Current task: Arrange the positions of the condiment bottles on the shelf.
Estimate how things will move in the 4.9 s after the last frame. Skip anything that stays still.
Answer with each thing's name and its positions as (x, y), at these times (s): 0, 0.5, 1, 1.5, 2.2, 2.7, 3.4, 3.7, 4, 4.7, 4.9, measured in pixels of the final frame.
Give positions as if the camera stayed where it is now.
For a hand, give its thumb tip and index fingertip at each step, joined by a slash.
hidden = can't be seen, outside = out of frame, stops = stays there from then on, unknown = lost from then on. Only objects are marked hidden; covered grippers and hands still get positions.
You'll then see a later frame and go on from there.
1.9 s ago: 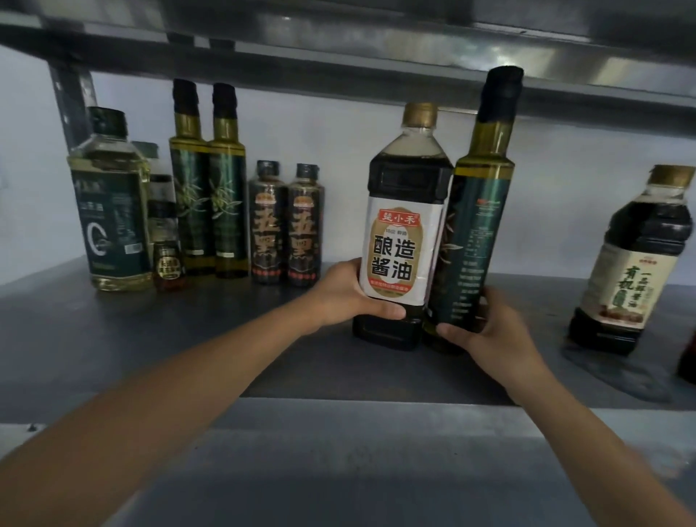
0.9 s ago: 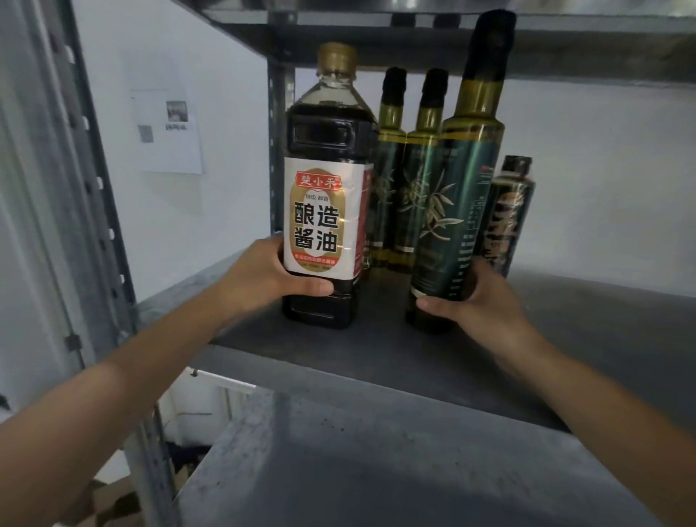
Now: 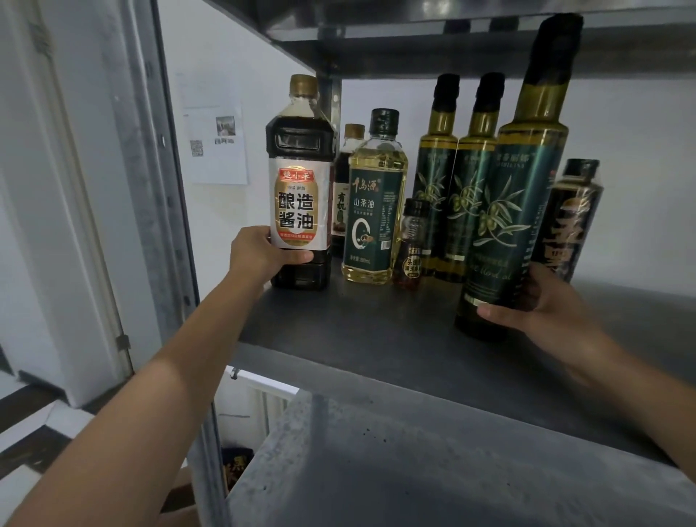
large square soy sauce bottle with white label: (301, 187) (316, 185) (322, 186) stops
tall olive oil bottle with green label: (519, 183) (507, 184) (501, 184) (492, 188) (483, 187) (469, 183) (483, 181) (483, 181) (480, 178) (525, 189) (524, 191)
small black bottle with gold characters: (526, 224) (526, 224) (526, 224) (526, 224) (509, 231) (517, 229) (543, 255) (534, 254) (505, 249) (483, 243) (482, 243)
left hand: (314, 251)/(291, 235) (320, 243)/(310, 227) (301, 229)/(282, 207) (492, 308)/(466, 260) (487, 284)/(448, 260) (478, 279)/(438, 254) (555, 255)/(523, 225) (542, 299)/(527, 253) (499, 297)/(504, 254) (480, 289)/(483, 251) (480, 287)/(484, 250)
right hand: (474, 310)/(490, 259) (467, 304)/(483, 252) (465, 302)/(481, 252) (513, 265)/(507, 273) (514, 163)/(529, 159) (514, 166)/(528, 163) (536, 161)/(550, 171) (509, 121)/(529, 114) (472, 151)/(493, 152) (517, 185)/(516, 150) (504, 173)/(519, 150)

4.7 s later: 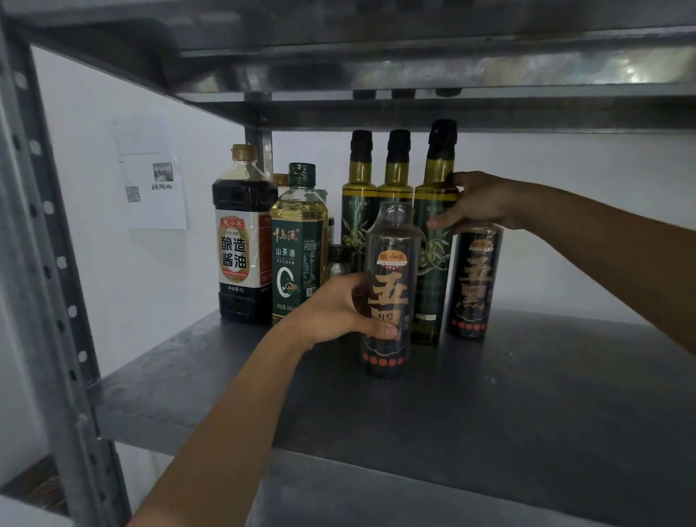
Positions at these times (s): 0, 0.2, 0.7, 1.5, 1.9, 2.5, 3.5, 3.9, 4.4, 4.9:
small black bottle with gold characters: (390, 290) (390, 290) (392, 289) (430, 286) (518, 297) (525, 276) stops
left hand: (393, 335)/(395, 296) (393, 333)/(396, 295) (395, 330)/(393, 292) (432, 343)/(419, 304) (511, 375)/(485, 324) (500, 361)/(481, 339) outside outside outside outside
right hand: (423, 231)/(425, 197) (412, 220)/(428, 196) (415, 220)/(434, 196) (422, 332)/(424, 307) (501, 354)/(503, 328) (506, 314)/(517, 303) outside outside outside outside

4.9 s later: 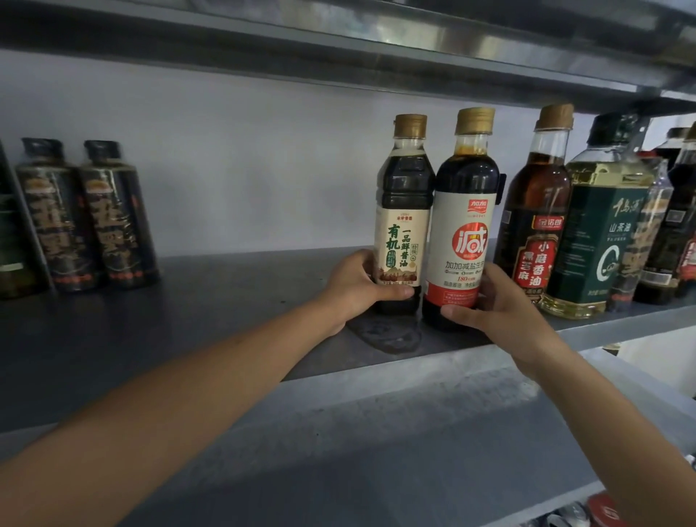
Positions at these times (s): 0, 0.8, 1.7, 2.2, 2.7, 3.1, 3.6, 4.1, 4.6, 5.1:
square soy sauce bottle with cream label: (402, 217) (245, 218) outside outside outside outside outside stops
round soy sauce bottle with white and red label: (461, 222) (320, 216) outside outside outside outside stops
amber sesame oil bottle with red label: (535, 212) (535, 212) (535, 212) (535, 212) (535, 212) (535, 212) (535, 212) (535, 212) (559, 215) (558, 214)
left hand: (415, 293)/(395, 262) (274, 304)/(274, 269) outside outside outside outside (15, 368)/(29, 345) (504, 331)/(472, 306) (548, 300)/(501, 262) (552, 291)/(507, 262)
right hand: (437, 308)/(453, 265) (299, 310)/(331, 256) outside/(17, 246) outside outside outside (123, 355)/(131, 326) (518, 339)/(510, 329) (604, 300)/(621, 272) (586, 303)/(582, 265)

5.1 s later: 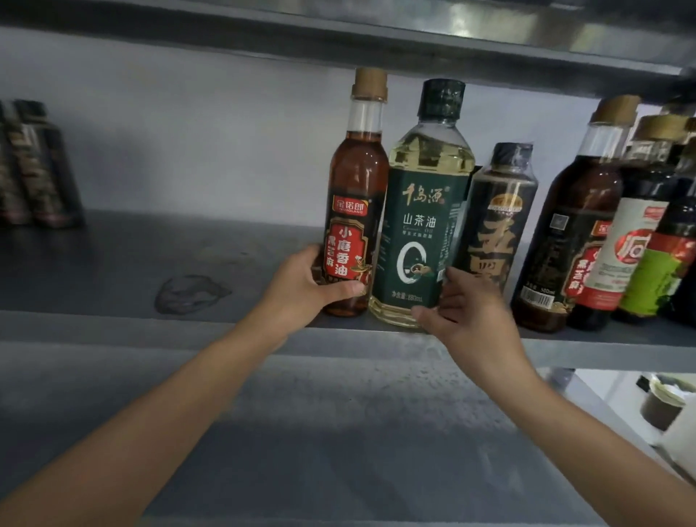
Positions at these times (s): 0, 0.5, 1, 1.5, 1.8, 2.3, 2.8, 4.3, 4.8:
amber sesame oil bottle with red label: (355, 196) (341, 196) (191, 179) outside outside outside outside stops
camellia oil bottle with green label: (423, 206) (408, 205) (262, 190) (55, 156) (38, 147) (34, 150) (2, 149) (9, 153) (9, 153)
left hand: (367, 286)/(346, 249) (349, 268)/(331, 234) (203, 255)/(202, 224) outside/(9, 207) outside outside outside outside (103, 288)/(137, 262)
right hand: (408, 307)/(428, 266) (383, 296)/(420, 259) (229, 290)/(279, 236) (28, 262)/(96, 202) (5, 241)/(84, 191) (2, 226)/(71, 185) outside/(40, 183) (25, 229)/(72, 215) (144, 324)/(203, 299)

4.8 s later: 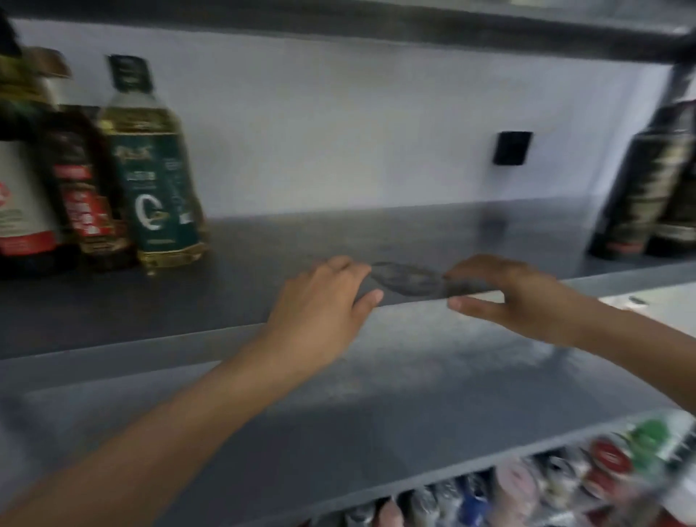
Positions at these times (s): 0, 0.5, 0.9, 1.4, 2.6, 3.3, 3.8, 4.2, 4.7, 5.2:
small black bottle with gold characters and plastic wrap: (644, 185) (644, 185) (635, 187) (633, 187) (608, 189) (241, 212) outside outside outside outside
amber sesame oil bottle with red label and barcode: (681, 201) (681, 201) (681, 201) (673, 164) (654, 167) (318, 168) (57, 158) outside outside outside
left hand: (383, 280)/(374, 255) (667, 253)/(635, 216) (640, 234)/(610, 198) (638, 235)/(609, 210) (600, 257)/(573, 213) (266, 316)/(247, 257) (18, 316)/(2, 253) outside outside outside
right hand: (449, 302)/(437, 277) outside/(682, 246) outside (667, 242)/(664, 227) (621, 256)/(622, 219) (313, 308)/(322, 241) (78, 305)/(98, 229) outside outside outside

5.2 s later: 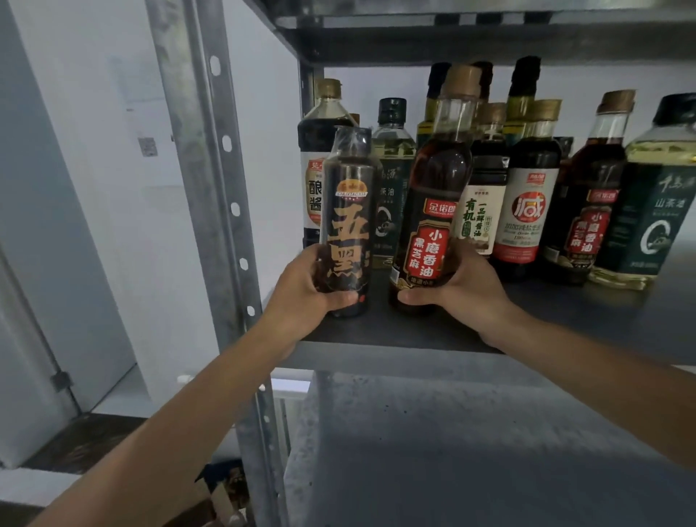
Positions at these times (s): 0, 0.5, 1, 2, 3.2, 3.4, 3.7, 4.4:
amber sesame oil bottle with red label and barcode: (435, 193) (411, 195) (415, 196) hidden hidden hidden hidden hidden
left hand: (354, 299)/(342, 255) (364, 290)/(343, 249) (382, 300)/(363, 263) outside outside outside outside outside
right hand: (398, 295)/(425, 242) (384, 294)/(419, 241) (443, 310)/(458, 253) outside outside outside outside outside

